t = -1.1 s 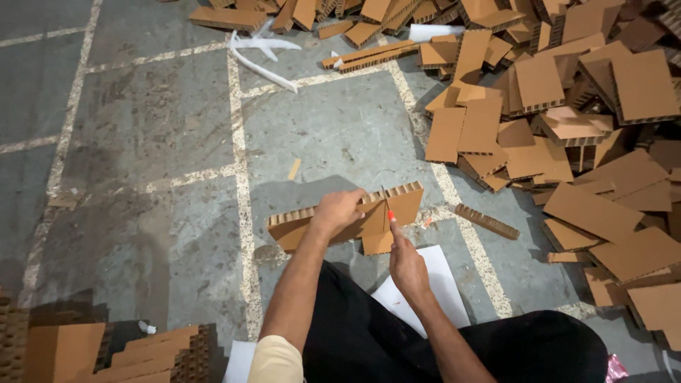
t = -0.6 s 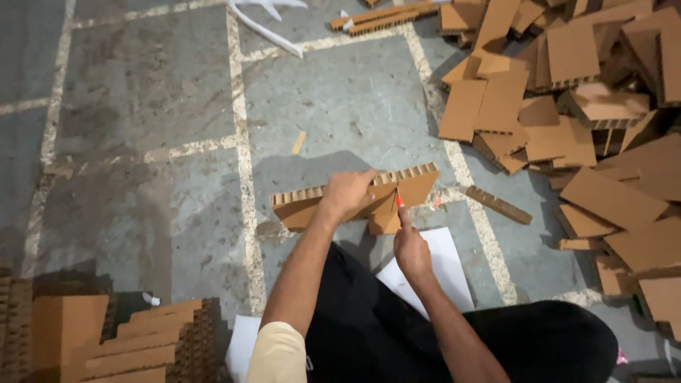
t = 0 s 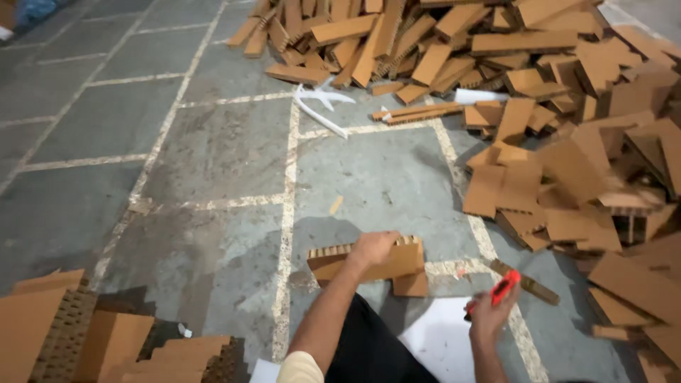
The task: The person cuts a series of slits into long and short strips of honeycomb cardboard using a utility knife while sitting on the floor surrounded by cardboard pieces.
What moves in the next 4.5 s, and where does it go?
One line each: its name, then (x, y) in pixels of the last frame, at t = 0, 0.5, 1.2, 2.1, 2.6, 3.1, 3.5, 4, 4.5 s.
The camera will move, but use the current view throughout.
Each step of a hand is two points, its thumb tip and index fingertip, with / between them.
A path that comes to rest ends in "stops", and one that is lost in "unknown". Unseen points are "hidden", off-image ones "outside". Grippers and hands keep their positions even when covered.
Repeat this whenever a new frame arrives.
red utility knife: (504, 286) (453, 264) (417, 250) (412, 281) (509, 279) (462, 270) (419, 256) (417, 247) (416, 268)
long honeycomb cardboard strip: (365, 262) (395, 249) (391, 245) (389, 243) (378, 257) (409, 253) (409, 246) (410, 246) (413, 240)
rectangular honeycomb cardboard piece: (572, 167) (567, 127) (567, 127) (567, 127) (567, 127) hidden hidden hidden hidden
small honeycomb cardboard piece: hidden hidden (433, 242) (427, 240) (560, 176) (536, 131) stops
left hand: (391, 252)/(396, 238) (385, 248)/(389, 230) (389, 245)/(385, 230) (386, 244)/(382, 229) (381, 249)/(378, 234) (393, 250)/(394, 233) (393, 247)/(391, 231) (393, 245)/(392, 231) (396, 243)/(395, 227)
right hand: (470, 294)/(489, 270) (443, 286)/(464, 262) (417, 282)/(422, 252) (416, 311)/(415, 281) (475, 292)/(498, 273) (451, 292)/(471, 266) (420, 288)/(425, 257) (417, 278)/(421, 246) (419, 306)/(420, 274)

